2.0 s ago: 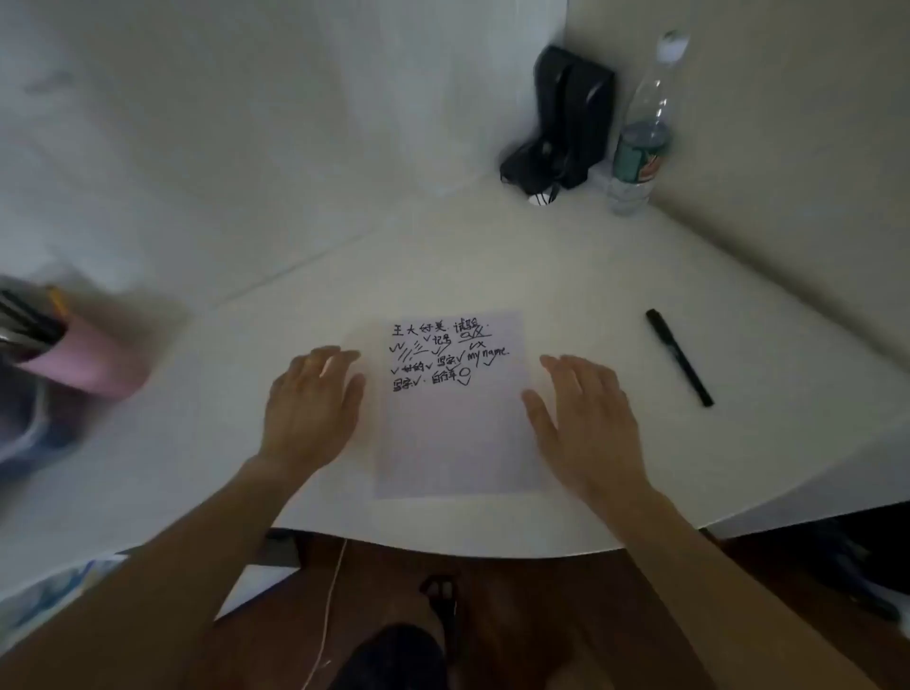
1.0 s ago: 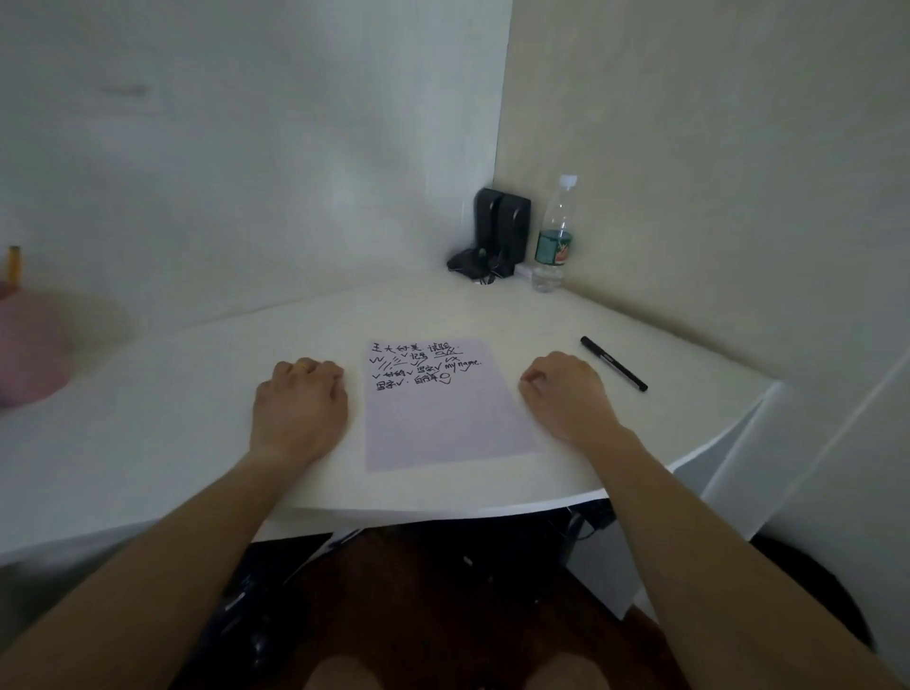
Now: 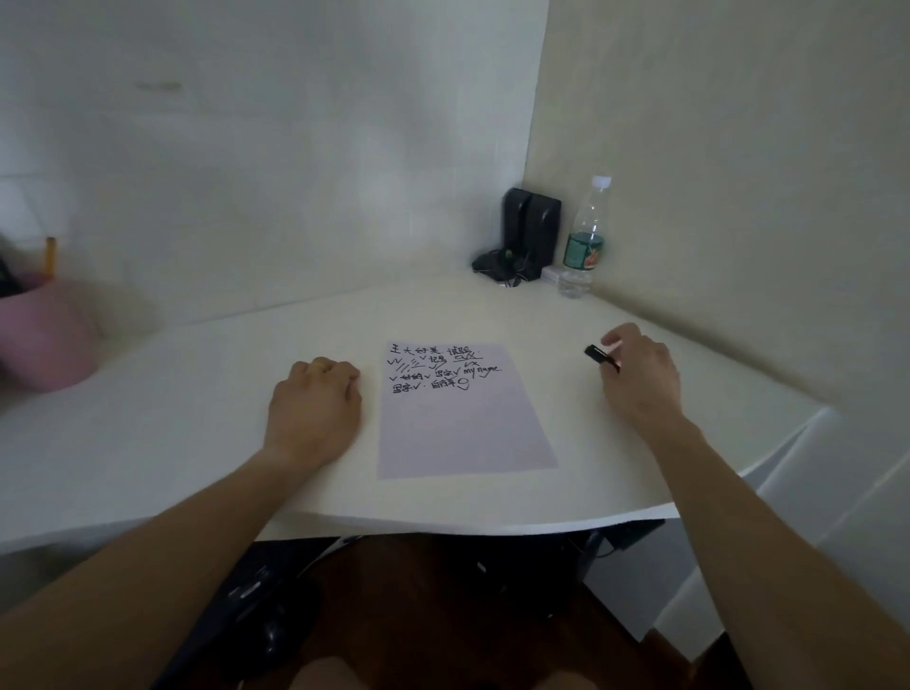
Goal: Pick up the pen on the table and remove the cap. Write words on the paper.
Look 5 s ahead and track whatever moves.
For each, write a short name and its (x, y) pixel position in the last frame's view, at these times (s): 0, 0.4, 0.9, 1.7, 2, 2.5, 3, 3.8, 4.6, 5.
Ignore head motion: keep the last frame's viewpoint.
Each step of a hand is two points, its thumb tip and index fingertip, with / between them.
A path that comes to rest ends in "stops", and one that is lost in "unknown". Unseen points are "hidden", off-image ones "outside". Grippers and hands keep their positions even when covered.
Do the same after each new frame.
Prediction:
black marker pen: (611, 364) (442, 314) (420, 334) (536, 317) (523, 317) (458, 352) (454, 377) stops
black pen cap: (597, 354) (475, 340) (430, 374) (374, 323) (381, 349) stops
left hand: (346, 387)/(346, 376) (380, 336)/(385, 336) (397, 321)/(402, 302) (360, 307)/(354, 344) (397, 396)/(385, 357) (404, 408)/(388, 360) (399, 417)/(380, 363) stops
right hand: (615, 366)/(610, 343) (448, 327)/(443, 320) (414, 339)/(409, 341) (522, 299)/(513, 308) (508, 305)/(495, 313) (428, 361)/(420, 356) (419, 389)/(416, 382) stops

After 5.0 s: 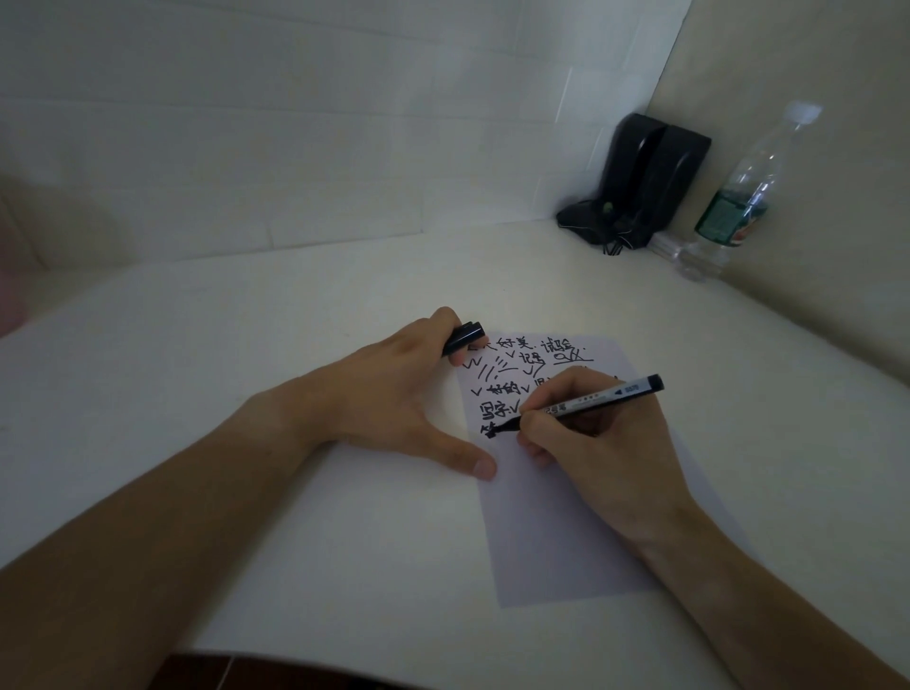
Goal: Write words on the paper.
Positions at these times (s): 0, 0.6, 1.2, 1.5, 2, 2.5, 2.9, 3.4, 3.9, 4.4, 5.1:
black marker pen: (579, 405) (591, 393) (593, 392) (608, 369) (604, 396) (598, 398) (607, 399) (614, 400) (621, 398) (627, 400) (637, 400)
right hand: (528, 424)/(525, 417) (537, 400)/(536, 399) (545, 409)/(542, 414) (553, 381)/(551, 376) (550, 409)/(544, 402) (551, 408)/(542, 403) (557, 413)/(546, 409) (563, 410)/(551, 405) (567, 411)/(559, 408) (572, 407)/(565, 407) (579, 405)/(573, 408)

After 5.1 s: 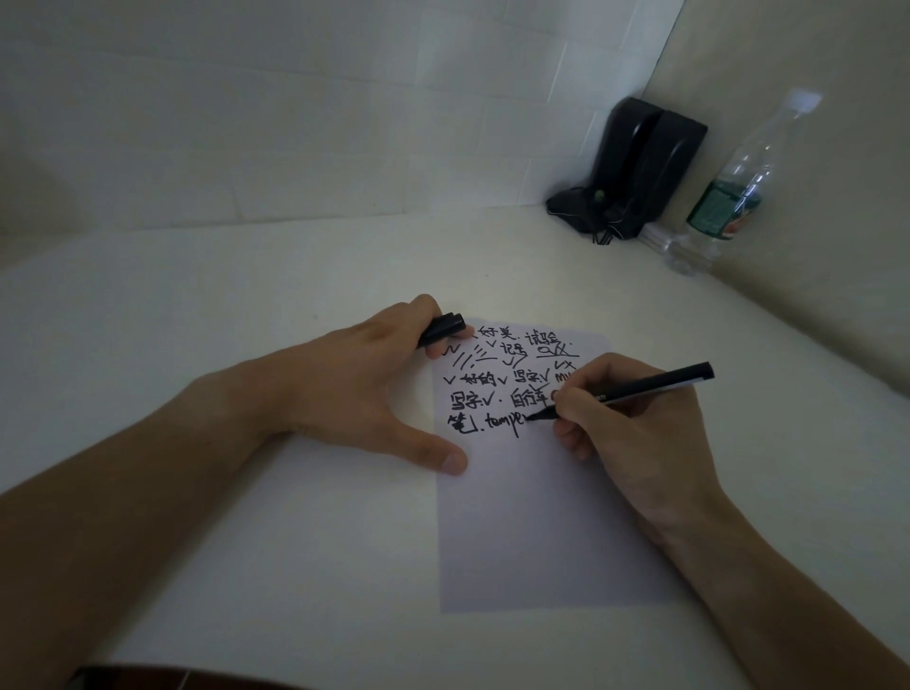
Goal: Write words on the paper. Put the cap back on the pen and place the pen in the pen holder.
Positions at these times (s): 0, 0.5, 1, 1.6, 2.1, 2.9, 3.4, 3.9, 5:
black marker pen: (620, 394) (626, 391) (632, 387) (652, 371) (640, 346) (626, 337) (591, 350) (596, 353) outside
black pen cap: (442, 329) (441, 328) (441, 329) (442, 329) (440, 329) (467, 342) (481, 352) (489, 350) outside
left hand: (467, 464)/(440, 351) (466, 465)/(445, 349) (466, 464)/(439, 350) (466, 465)/(440, 352) (472, 439)/(439, 359) (469, 349)/(473, 344) (491, 360)/(496, 343) (504, 360)/(516, 331) outside
right hand: (559, 398)/(552, 401) (568, 389)/(558, 394) (576, 386)/(566, 390) (585, 361)/(586, 363) (595, 346)/(593, 334) (602, 342)/(596, 327) (572, 348)/(546, 334) (575, 357)/(546, 336) outside

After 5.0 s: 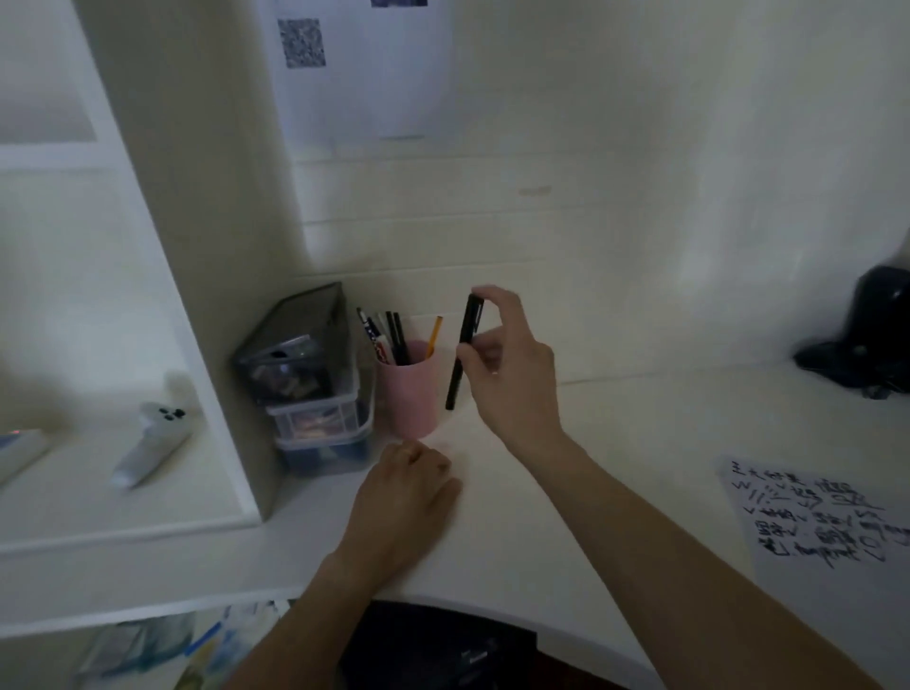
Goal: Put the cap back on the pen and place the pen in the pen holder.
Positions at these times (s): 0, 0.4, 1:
black marker pen: (465, 346) (409, 319) (408, 338)
right hand: (465, 354)/(475, 296) (411, 323)/(410, 296) (520, 415)/(528, 385)

